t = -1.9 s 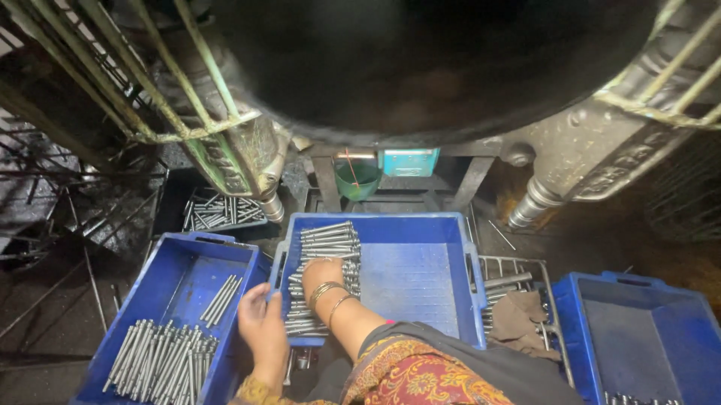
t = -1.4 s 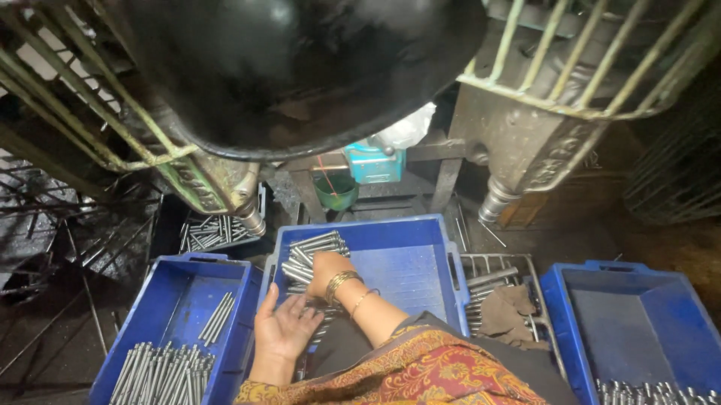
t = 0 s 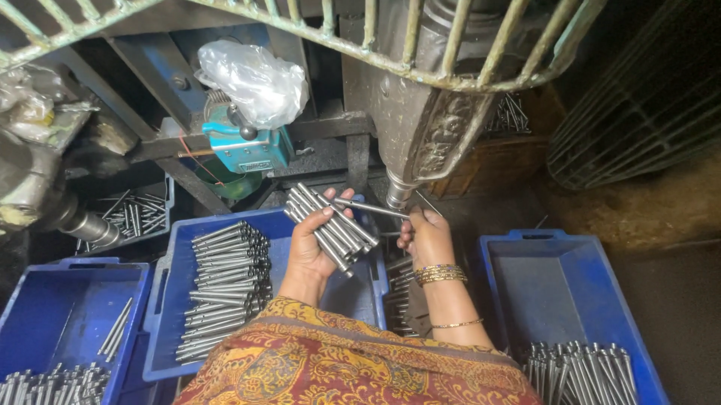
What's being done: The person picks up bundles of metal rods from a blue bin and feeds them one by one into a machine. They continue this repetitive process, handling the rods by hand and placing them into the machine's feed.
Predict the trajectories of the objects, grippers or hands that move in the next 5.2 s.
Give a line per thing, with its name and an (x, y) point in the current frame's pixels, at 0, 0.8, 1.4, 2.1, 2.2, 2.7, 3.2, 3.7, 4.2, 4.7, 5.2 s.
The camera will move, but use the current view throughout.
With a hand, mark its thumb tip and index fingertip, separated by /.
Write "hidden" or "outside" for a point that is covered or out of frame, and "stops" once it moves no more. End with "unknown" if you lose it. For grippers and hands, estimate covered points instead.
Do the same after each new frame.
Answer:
bundle of steel rods: hidden hidden (417, 242) (421, 239) (420, 239) (408, 252) (422, 242) (414, 242) (413, 258) (418, 244) (417, 243)
left hand: (336, 213)/(335, 190) (339, 214)/(337, 199) (342, 212)/(340, 192) (341, 210)/(340, 203) (342, 210)/(340, 204) (355, 214)/(345, 198) (336, 205)/(328, 199) (343, 212)/(331, 202) (356, 219)/(343, 209) (351, 209)/(340, 200) (351, 210)/(338, 203)
right hand: (411, 206)/(405, 216) (409, 213)/(409, 218) (403, 215)/(408, 211) (408, 206)/(413, 217) (407, 207)/(413, 216) (386, 235)/(387, 222) (407, 212)/(412, 214) (414, 214)/(419, 216) (384, 234)/(385, 229) (407, 213)/(406, 215) (405, 209)/(405, 214)

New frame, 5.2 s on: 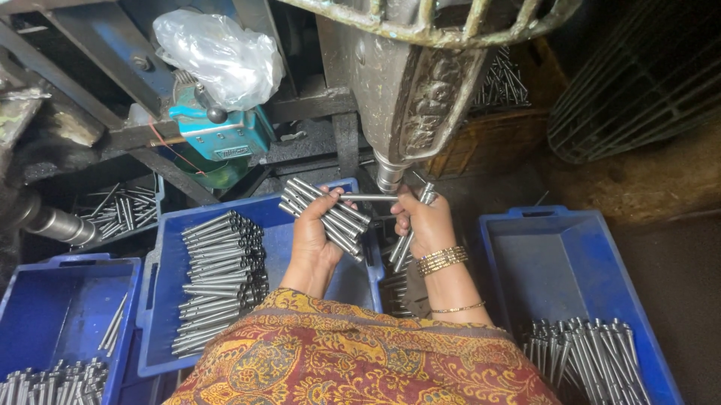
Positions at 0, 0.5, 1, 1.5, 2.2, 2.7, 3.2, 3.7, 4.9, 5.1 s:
right hand: (399, 192)/(399, 198) (401, 191)/(399, 198) (405, 191)/(399, 197) (383, 205)/(388, 202) (398, 195)/(403, 196) (419, 184)/(412, 198) (391, 203)/(396, 205) (391, 198)/(396, 198) stops

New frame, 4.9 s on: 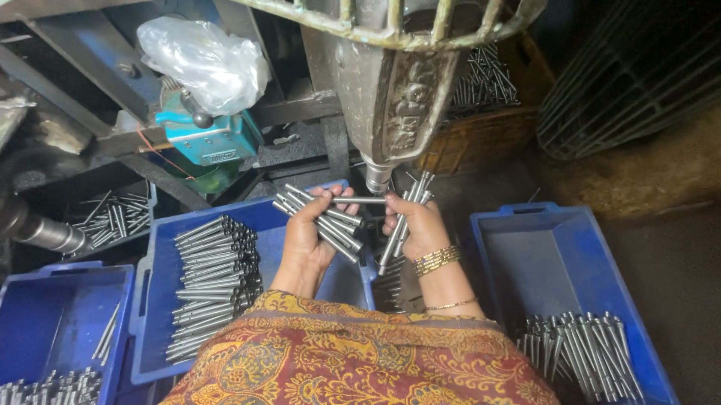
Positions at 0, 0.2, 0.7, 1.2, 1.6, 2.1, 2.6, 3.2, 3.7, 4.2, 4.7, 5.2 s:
bundle of steel rods: (319, 220) (318, 220) (321, 223) (321, 224) (321, 225) (320, 224) (322, 226) (333, 224) (326, 226) (322, 223) (323, 223) (329, 222)
bundle of steel rods: (406, 219) (403, 218) (403, 218) (401, 218) (400, 218) (402, 219) (434, 261) (405, 227) (405, 218) (404, 219) (406, 214) (394, 235)
left hand: (333, 195)/(324, 192) (325, 191)/(324, 195) (321, 187)/(325, 198) (324, 189)/(326, 201) (332, 194)/(326, 204) (334, 195)/(325, 201) (333, 206)/(322, 197) (349, 207)/(339, 195) (334, 195)/(332, 201) (335, 195)/(322, 196) (336, 197)/(322, 195) (342, 202)/(337, 184)
right hand: (382, 198)/(388, 200) (381, 195)/(389, 199) (387, 192)/(392, 192) (383, 194)/(389, 192) (382, 196)/(390, 193) (384, 198)/(388, 192) (418, 247)/(419, 256) (380, 209)/(382, 206) (388, 197)/(391, 196) (387, 193)/(390, 196) (387, 191)/(393, 192) (368, 215)/(372, 210)

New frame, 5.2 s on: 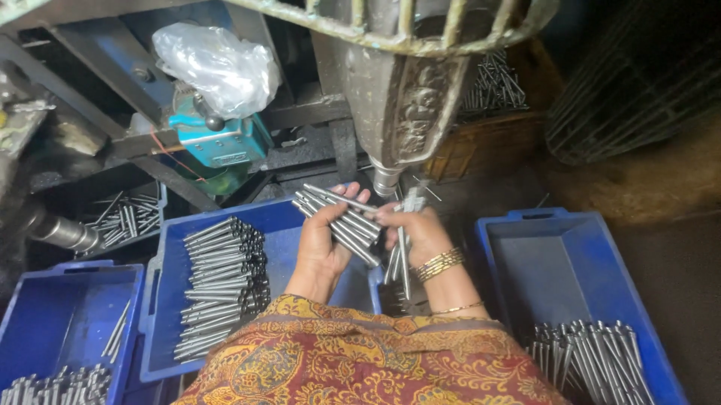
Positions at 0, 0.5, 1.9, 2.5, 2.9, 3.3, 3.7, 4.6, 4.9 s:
bundle of steel rods: (338, 225) (328, 226) (333, 223) (327, 223) (328, 224) (341, 241) (335, 221) (331, 226) (329, 225)
bundle of steel rods: (403, 239) (412, 224) (408, 234) (413, 224) (415, 221) (411, 221) (402, 241) (413, 225) (413, 224)
left hand: (352, 205)/(347, 187) (334, 195)/(336, 203) (345, 199)/(337, 190) (339, 197)/(334, 196) (339, 199)/(334, 197) (357, 217)/(358, 216) (347, 201)/(342, 175) (337, 187)/(340, 204) (337, 188)/(338, 204)
right hand: (377, 219)/(381, 214) (391, 201)/(399, 201) (385, 211)/(389, 212) (393, 201)/(400, 203) (392, 201)/(400, 202) (406, 194)/(410, 202) (375, 226)/(381, 219) (400, 200)/(405, 202) (398, 200)/(405, 202)

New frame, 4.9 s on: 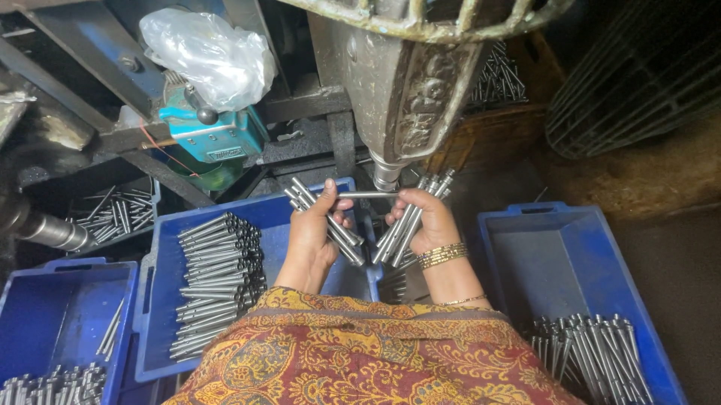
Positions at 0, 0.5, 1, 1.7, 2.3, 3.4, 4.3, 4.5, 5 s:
bundle of steel rods: (326, 220) (339, 221) (328, 218) (323, 219) (340, 215) (332, 221) (331, 219) stops
bundle of steel rods: (411, 218) (411, 227) (414, 218) (412, 212) (397, 228) (413, 212) stops
left hand: (333, 182)/(334, 199) (353, 198)/(352, 191) (341, 189)/(334, 183) (335, 189)/(330, 185) (352, 203)/(342, 174) (345, 189)/(337, 184) (349, 199)/(336, 187) (345, 196)/(336, 185) (344, 194)/(334, 182)
right hand: (396, 195)/(403, 196) (397, 204)/(403, 207) (399, 197)/(408, 194) (395, 193)/(403, 191) (384, 211)/(381, 203) (394, 193)/(406, 194) (397, 202)/(401, 199) (393, 205)/(398, 201) (395, 200)/(402, 195)

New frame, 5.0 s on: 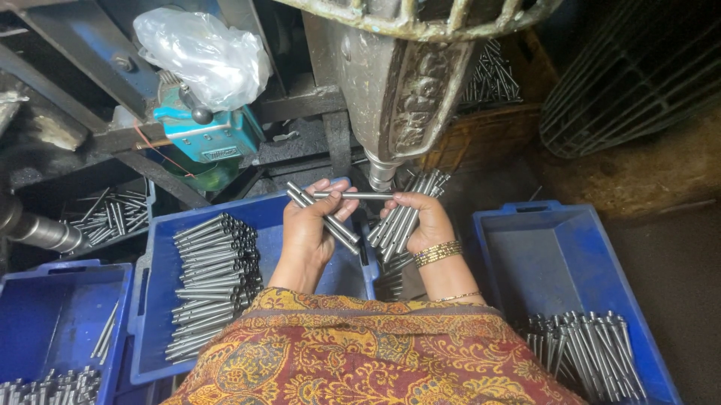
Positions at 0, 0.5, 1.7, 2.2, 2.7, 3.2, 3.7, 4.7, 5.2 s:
bundle of steel rods: (324, 217) (325, 217) (329, 227) (332, 227) (333, 234) (349, 197) (354, 197) hidden hidden
bundle of steel rods: (407, 213) (407, 212) (406, 215) (405, 214) (405, 215) (400, 224) (405, 216) (406, 236) (503, 350)
left hand: (339, 195)/(330, 182) (339, 194)/(331, 182) (341, 192)/(341, 191) (343, 188)/(343, 191) (357, 200)/(352, 200) (337, 192)/(325, 182) (347, 199)/(329, 184) (402, 292)/(377, 223) (486, 325)/(495, 315)
right hand: (391, 201)/(397, 195) (392, 200)/(400, 194) (394, 199)/(399, 194) (395, 195)/(404, 194) (395, 196)/(398, 194) (388, 206)/(391, 195) (394, 198)/(402, 192) (375, 227)/(385, 216) (480, 365)/(470, 321)

